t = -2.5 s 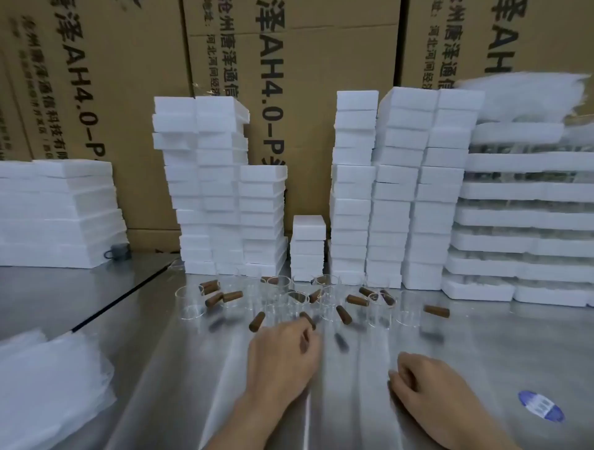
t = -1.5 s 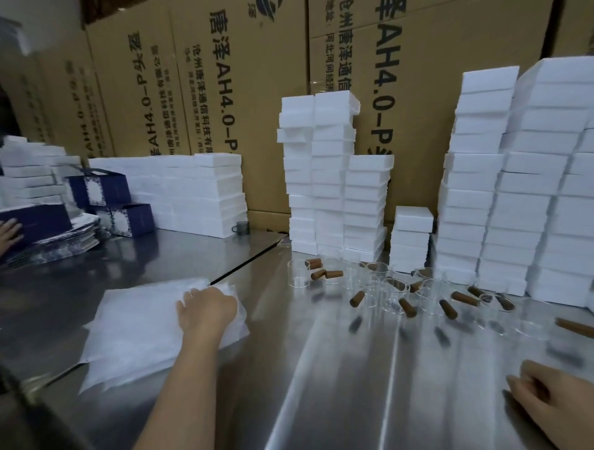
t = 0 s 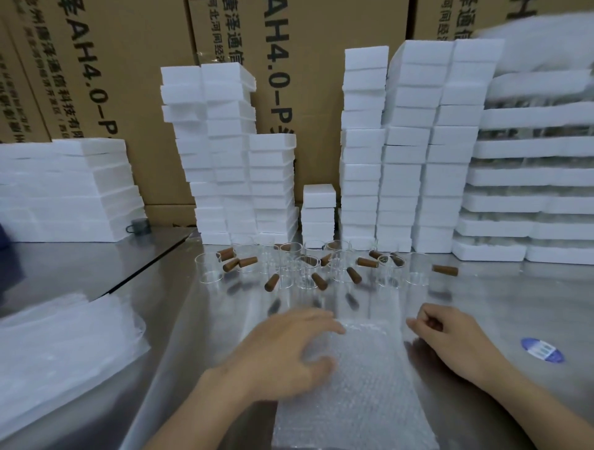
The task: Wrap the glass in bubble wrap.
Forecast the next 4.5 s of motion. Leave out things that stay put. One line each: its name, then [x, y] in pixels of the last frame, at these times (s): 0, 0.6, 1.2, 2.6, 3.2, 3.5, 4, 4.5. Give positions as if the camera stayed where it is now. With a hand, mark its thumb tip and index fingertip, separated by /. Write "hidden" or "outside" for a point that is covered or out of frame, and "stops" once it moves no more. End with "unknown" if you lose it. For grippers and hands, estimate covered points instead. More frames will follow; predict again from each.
clear bubble wrap bag: [351, 390] [339, 365] [286, 357] hidden [277, 355] stops
white foam box base: [272, 142] [272, 142] [272, 142] hidden [393, 222] [431, 306] [434, 317] [467, 319]
white foam box lid: [272, 159] [272, 159] [272, 159] hidden [394, 253] [418, 347] [438, 371] [462, 364]
left hand: [337, 357]/[343, 326] [299, 338]/[301, 316] [258, 322]/[254, 303] unknown

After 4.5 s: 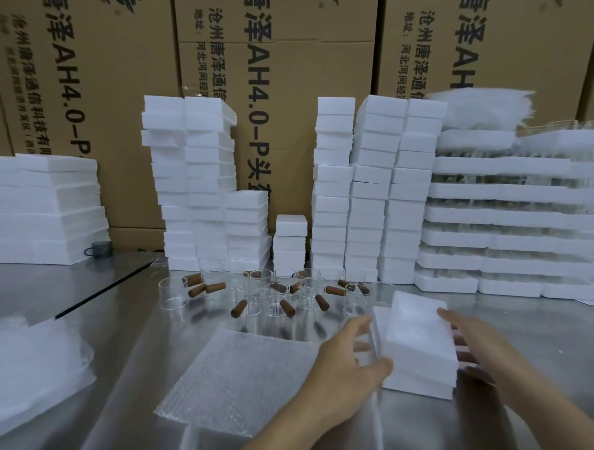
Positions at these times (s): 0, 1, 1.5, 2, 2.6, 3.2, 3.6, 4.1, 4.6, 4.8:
glass cup with wooden handle: [249, 297] [253, 300] [245, 311] [309, 308] [361, 297] [364, 276] [352, 273] stops
white foam box base: [420, 336] [449, 338] stops
white foam box lid: [415, 379] [458, 382] stops
left hand: [390, 353]/[376, 310] [256, 311]/[252, 304] [239, 306]/[244, 306] [315, 321]/[316, 321] [370, 338]/[348, 323] [333, 285]/[346, 309] [327, 291]/[341, 317] [334, 293]/[339, 306] [362, 305]/[329, 262] [368, 305]/[329, 260]
right hand: [435, 309]/[440, 325] [314, 386]/[312, 371] [309, 393]/[308, 380] [331, 370]/[337, 360] [353, 322]/[344, 334] [376, 303]/[372, 317] [370, 301]/[368, 313] [380, 295]/[366, 314] [360, 295]/[363, 330] [363, 292]/[348, 318]

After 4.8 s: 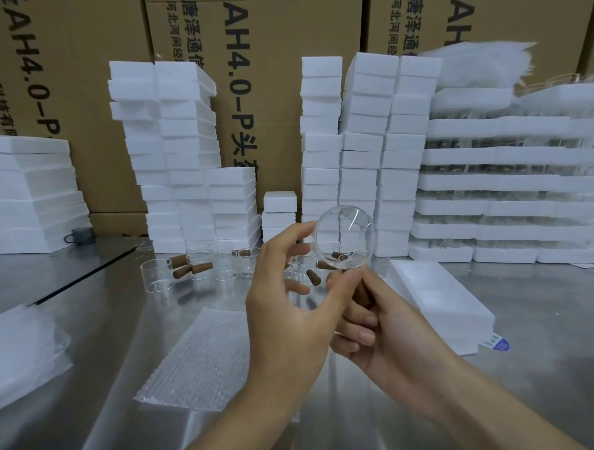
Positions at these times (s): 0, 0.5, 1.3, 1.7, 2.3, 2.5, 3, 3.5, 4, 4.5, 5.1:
clear bubble wrap bag: [213, 359] [213, 359] [213, 359] [213, 359] [213, 359] [213, 359] [213, 359] [214, 357] [266, 343] [262, 287] [292, 260]
glass cup with wooden handle: [344, 238] [339, 251] [331, 263] [335, 262] [340, 268] [334, 272] [319, 273] [348, 283] [321, 295] [333, 294] [327, 290]
left hand: [357, 268]/[313, 221] [362, 277]/[317, 223] [316, 268]/[347, 278] [328, 266]/[341, 277] [323, 263]/[346, 288] [313, 261]/[344, 284] [294, 248]/[317, 270] [304, 332]/[285, 336] [289, 279]/[295, 295] [323, 281]/[327, 281] [352, 292]/[359, 294]
right hand: [353, 258]/[336, 286] [371, 247]/[368, 287] [335, 296]/[355, 248] [336, 294]/[360, 240] [333, 298]/[356, 243] [336, 303]/[350, 256] [336, 299]/[327, 306] [351, 293]/[340, 303] [335, 307]/[326, 327] [338, 308]/[333, 333] [341, 309]/[335, 326]

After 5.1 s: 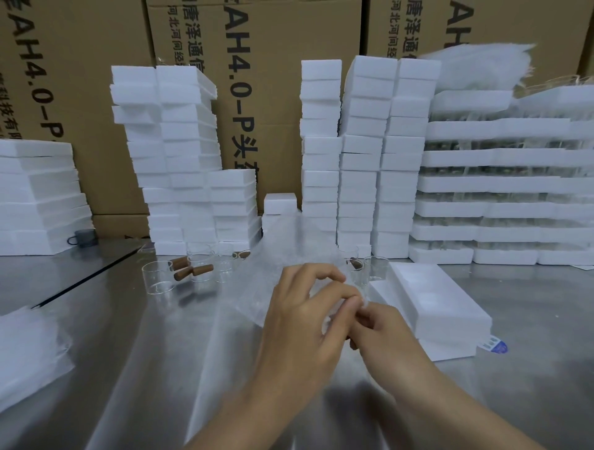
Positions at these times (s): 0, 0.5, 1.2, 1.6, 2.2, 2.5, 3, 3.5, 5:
clear bubble wrap bag: [288, 264] [306, 269] [332, 289] [331, 300] [344, 307] [341, 305] [304, 280] [311, 286] [332, 296]
glass cup with wooden handle: [325, 292] [325, 276] [319, 285] [319, 285] [315, 295] [312, 288] [275, 271] [279, 273] [313, 298]
left hand: [349, 295]/[356, 297] [297, 259]/[253, 206] [334, 305]/[329, 286] [310, 286]/[311, 268] [329, 284]/[329, 279] [323, 279]/[326, 276] [276, 250]/[281, 247] [288, 256]/[286, 255] [328, 285]/[329, 284]
right hand: [339, 312]/[333, 329] [347, 288]/[342, 304] [336, 306]/[331, 314] [340, 326]/[335, 324] [348, 343]/[347, 338] [339, 340]/[338, 354] [334, 316]/[338, 324] [326, 330]/[340, 316] [355, 286]/[357, 279]

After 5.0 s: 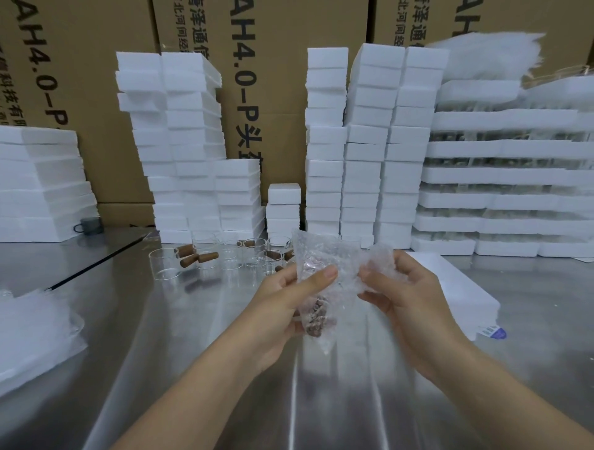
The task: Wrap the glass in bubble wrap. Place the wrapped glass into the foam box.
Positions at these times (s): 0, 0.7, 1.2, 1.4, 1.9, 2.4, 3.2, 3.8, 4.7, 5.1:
clear bubble wrap bag: [339, 278] [332, 281] [323, 275] [303, 275] [305, 270] [319, 283] [268, 265] [292, 257] [314, 302] [314, 300]
glass cup with wooden handle: [318, 283] [327, 283] [323, 277] [306, 275] [302, 270] [319, 287] [266, 270] [286, 261] [311, 302] [310, 302]
white foam box base: [459, 290] [459, 290] [459, 290] [459, 290] [459, 290] [459, 290] [433, 281] [309, 325] [321, 330] [317, 329]
left hand: [333, 270]/[334, 270] [338, 261]/[341, 268] [336, 260]/[341, 265] [318, 253]/[329, 266] [328, 262]/[313, 250] [342, 275]/[337, 269] [265, 245]/[268, 254] [306, 256]/[288, 248] [307, 282]/[311, 270] [303, 282]/[310, 267]
right hand: [360, 272]/[362, 265] [356, 268]/[376, 262] [361, 271]/[346, 271] [352, 282]/[330, 271] [326, 295]/[342, 268] [345, 296]/[337, 273] [415, 288]/[421, 261] [328, 342]/[308, 316] [337, 325]/[342, 309] [336, 326]/[337, 306]

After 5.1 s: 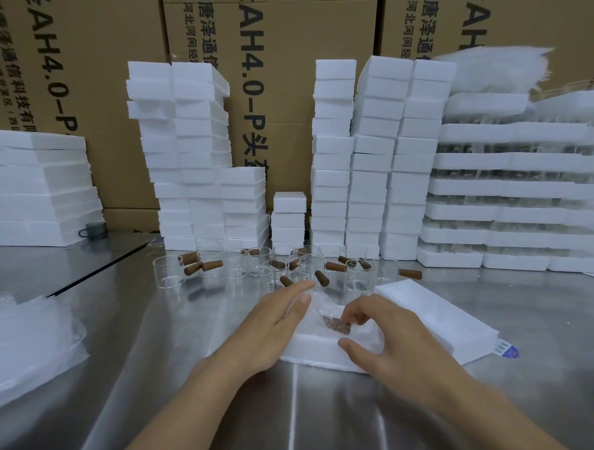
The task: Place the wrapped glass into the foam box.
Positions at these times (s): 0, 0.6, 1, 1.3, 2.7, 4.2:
white foam box base: [325, 345] [333, 344] [333, 344] [333, 344] [331, 350] [331, 331]
white foam box lid: [441, 318] [422, 311] [380, 244] [356, 263] [331, 306] [335, 290]
left hand: [309, 295]/[316, 279] [317, 293]/[317, 268] [346, 289]/[311, 230] [322, 276]/[294, 234] [291, 337]/[286, 273] [284, 272]/[282, 264]
right hand: [343, 342]/[345, 320] [418, 311]/[414, 306] [380, 268]/[370, 265] [371, 276]/[354, 276] [377, 293]/[381, 311] [380, 300]/[370, 285]

